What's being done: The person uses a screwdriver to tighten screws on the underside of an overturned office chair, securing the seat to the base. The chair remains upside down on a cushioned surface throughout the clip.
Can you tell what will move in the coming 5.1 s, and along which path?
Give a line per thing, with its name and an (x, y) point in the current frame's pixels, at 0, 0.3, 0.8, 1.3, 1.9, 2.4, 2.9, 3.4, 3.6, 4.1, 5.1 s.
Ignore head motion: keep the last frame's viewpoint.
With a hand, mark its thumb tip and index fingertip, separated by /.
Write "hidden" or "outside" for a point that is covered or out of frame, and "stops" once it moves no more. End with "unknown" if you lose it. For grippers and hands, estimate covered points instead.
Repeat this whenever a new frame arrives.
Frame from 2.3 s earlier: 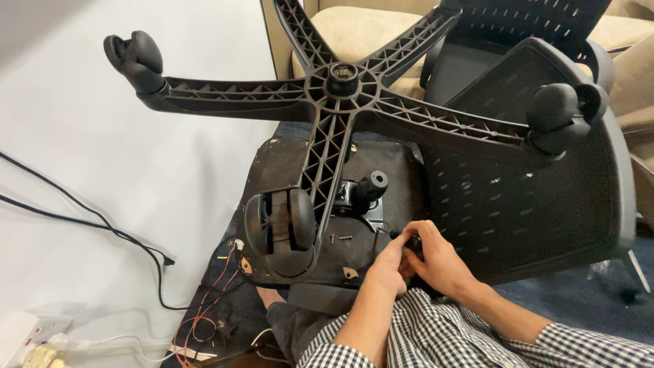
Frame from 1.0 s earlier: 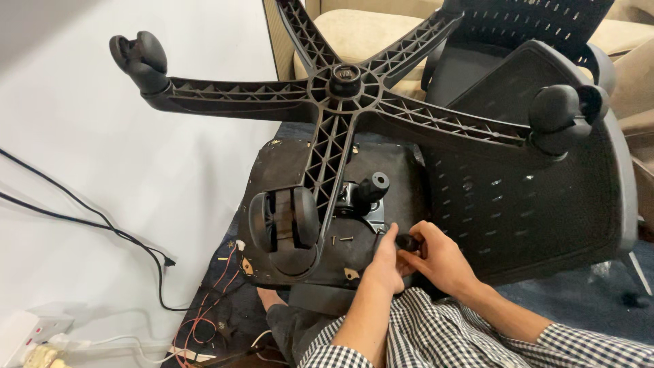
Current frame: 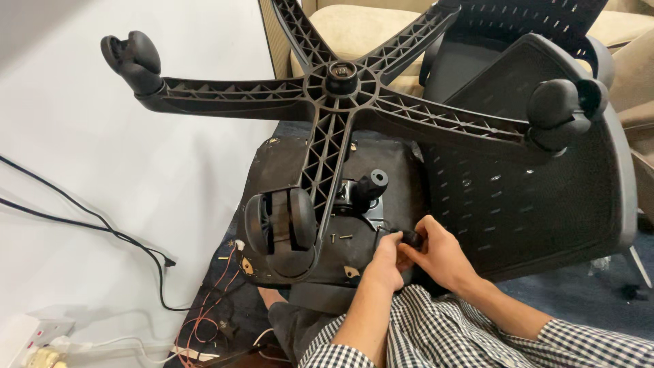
right hand: (402, 247)/(415, 228) (402, 250)/(415, 232) (405, 252)/(408, 228) (404, 250)/(413, 230) (403, 250)/(409, 225) (405, 251)/(407, 229) (405, 248)/(416, 230) (405, 255)/(407, 228) (405, 251)/(411, 232) (406, 248)/(418, 235) (402, 258)/(401, 234)

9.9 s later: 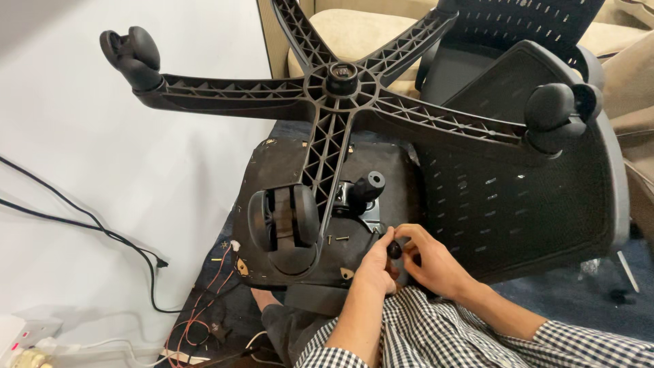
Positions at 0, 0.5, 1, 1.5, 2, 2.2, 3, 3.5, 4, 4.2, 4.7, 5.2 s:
black-handled screwdriver: (393, 247) (405, 238) (403, 243) (399, 248) (400, 245) (400, 245) (400, 244) (398, 247) (400, 241) (400, 241) (402, 238) (401, 245)
right hand: (404, 259)/(399, 235) (405, 245)/(413, 233) (401, 256)/(419, 246) (397, 261)/(418, 251) (399, 259)/(418, 247) (398, 260)/(401, 235) (397, 259)/(414, 247) (396, 260)/(417, 248) (399, 253)/(414, 239) (398, 258)/(404, 235) (399, 255)/(407, 232) (402, 263)/(400, 232)

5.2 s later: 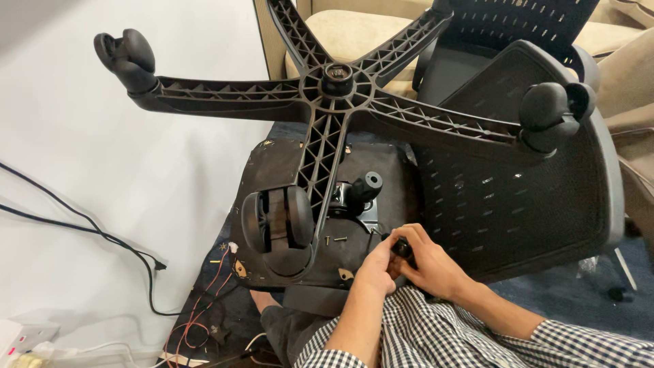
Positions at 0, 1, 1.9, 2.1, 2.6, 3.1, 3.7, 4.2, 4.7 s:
right hand: (400, 263)/(397, 233) (394, 259)/(404, 246) (398, 254)/(412, 239) (394, 258)/(399, 233) (394, 260)/(399, 239) (394, 259)/(410, 247) (394, 254)/(400, 235) stops

